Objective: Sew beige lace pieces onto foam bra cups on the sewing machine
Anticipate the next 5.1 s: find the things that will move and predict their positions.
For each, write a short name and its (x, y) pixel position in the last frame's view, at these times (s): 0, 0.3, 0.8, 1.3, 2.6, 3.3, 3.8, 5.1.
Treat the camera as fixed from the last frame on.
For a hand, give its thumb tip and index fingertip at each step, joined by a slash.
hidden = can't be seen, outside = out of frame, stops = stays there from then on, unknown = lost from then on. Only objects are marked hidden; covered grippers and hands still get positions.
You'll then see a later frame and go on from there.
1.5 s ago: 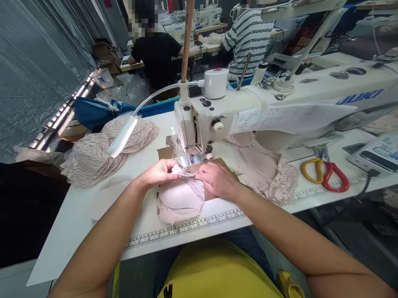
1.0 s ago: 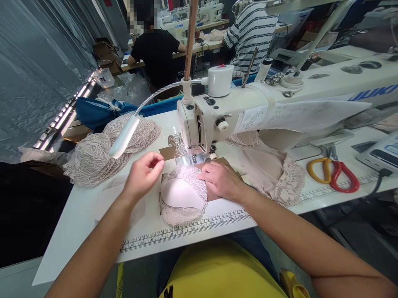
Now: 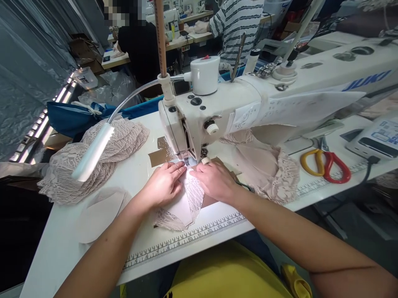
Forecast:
foam bra cup with beige lace: (182, 201) (178, 196) (166, 191) (167, 192) (166, 188) (161, 172) (158, 165) (176, 199)
left hand: (180, 182)/(187, 168) (174, 181)/(185, 171) (183, 191)/(183, 196) (182, 195)/(187, 192) (180, 193)/(189, 180) (176, 179)/(186, 168) (178, 176)/(188, 169) (186, 179)/(189, 171)
right hand: (199, 176)/(194, 177) (200, 176)/(193, 177) (204, 181)/(197, 183) (209, 199)/(196, 197) (208, 192)/(204, 196) (201, 181)/(196, 182) (198, 177)/(189, 173) (196, 177)/(189, 178)

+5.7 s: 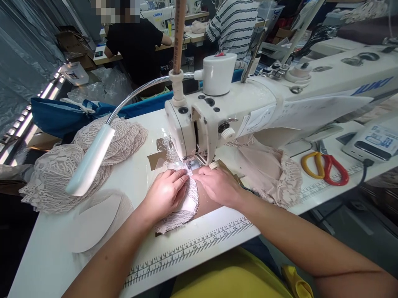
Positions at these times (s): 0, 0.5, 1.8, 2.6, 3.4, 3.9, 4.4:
foam bra cup with beige lace: (178, 203) (177, 197) (168, 177) (163, 172) stops
left hand: (186, 185)/(191, 177) (185, 186)/(191, 174) (187, 183)/(192, 174) (190, 191)/(193, 177) (188, 185)/(192, 175) (184, 195)/(187, 188) (186, 193)/(188, 187)
right hand: (201, 179)/(193, 180) (201, 179)/(192, 177) (200, 180)/(193, 180) (200, 177)/(193, 174) (199, 178)/(192, 176) (200, 178)/(193, 173) (193, 187)/(193, 190)

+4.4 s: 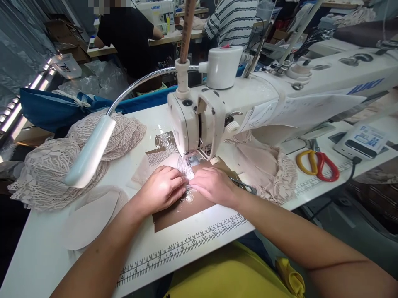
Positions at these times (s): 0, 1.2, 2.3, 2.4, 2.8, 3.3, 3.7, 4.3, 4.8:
foam bra cup with beige lace: (160, 170) (157, 168) (153, 166) (152, 166) (140, 169) stops
foam bra cup with beige lace: (93, 219) (93, 219) (93, 219) (93, 219) (93, 219) (94, 230) (132, 259) (185, 207) (188, 206)
left hand: (186, 188)/(187, 183) (186, 185)/(188, 172) (180, 174)/(182, 164) (178, 172)/(181, 163) (161, 165)/(165, 157) (95, 191)/(87, 196) (111, 248)/(111, 230) (179, 172)/(180, 174) (189, 184)/(191, 178)
right hand: (193, 183)/(193, 186) (199, 174)/(190, 170) (199, 175)/(190, 172) (199, 176)/(189, 172) (199, 175)/(189, 173) (200, 175)/(189, 173) (199, 176)/(190, 174) (196, 185)/(197, 189) (196, 179)/(192, 176)

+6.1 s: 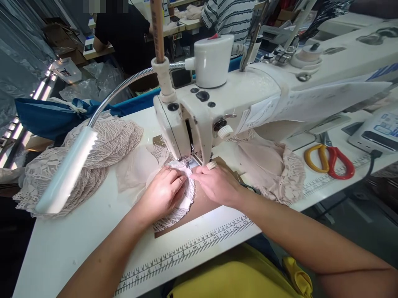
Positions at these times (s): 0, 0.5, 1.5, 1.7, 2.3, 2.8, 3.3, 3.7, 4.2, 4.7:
foam bra cup with beige lace: (175, 198) (174, 197) (175, 196) (175, 194) (172, 183) (166, 177) (166, 175) (165, 174) stops
left hand: (185, 186)/(190, 180) (184, 183)/(186, 176) (185, 185)/(192, 174) (184, 183)/(191, 173) (181, 179)/(188, 170) (184, 187)/(188, 174) (186, 185)/(190, 174) (188, 189)/(188, 172) (184, 183)/(183, 186) (181, 181)/(179, 188)

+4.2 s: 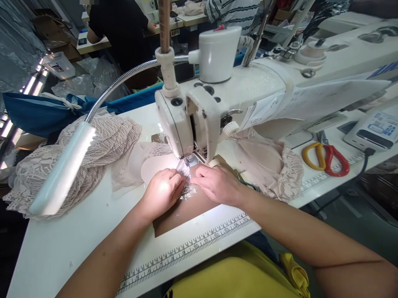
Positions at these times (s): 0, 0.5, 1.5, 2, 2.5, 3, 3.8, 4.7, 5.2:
foam bra cup with beige lace: (164, 171) (164, 170) (164, 173) (163, 172) (164, 171) (163, 168) (159, 167) (153, 164) (156, 171)
left hand: (184, 181)/(183, 185) (181, 179)/(180, 186) (183, 195)/(191, 190) (184, 195)/(192, 190) (184, 182)/(189, 173) (182, 181)/(188, 170) (179, 175)/(186, 166) (178, 178)/(180, 164) (179, 184)/(177, 173)
right hand: (200, 180)/(195, 184) (200, 182)/(194, 184) (202, 197)/(194, 196) (202, 187)/(194, 188) (202, 189)/(196, 191) (202, 182)/(194, 183) (201, 176)/(190, 172) (202, 176)/(190, 175) (204, 174)/(191, 172)

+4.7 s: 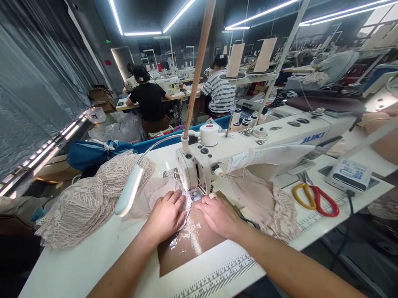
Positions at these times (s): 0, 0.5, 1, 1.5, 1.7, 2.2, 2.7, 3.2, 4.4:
foam bra cup with beige lace: (138, 201) (138, 201) (138, 201) (140, 223) (141, 218) stops
foam bra cup with beige lace: (165, 196) (167, 203) (171, 208) (180, 215) (180, 215) (179, 212) (177, 207) (175, 204) (165, 195)
left hand: (185, 210)/(186, 198) (186, 216)/(184, 206) (183, 220)/(183, 212) (194, 222)/(194, 214) (191, 223)/(195, 209) (188, 219)/(194, 206) (186, 213)/(192, 202) (185, 213)/(193, 204) (181, 206)/(186, 196)
right hand: (206, 210)/(195, 208) (207, 209)/(196, 206) (208, 210)/(197, 209) (206, 216)/(198, 217) (206, 216)/(198, 218) (210, 223)/(204, 226) (209, 221)/(199, 223) (206, 220)/(196, 221) (197, 215)/(191, 209)

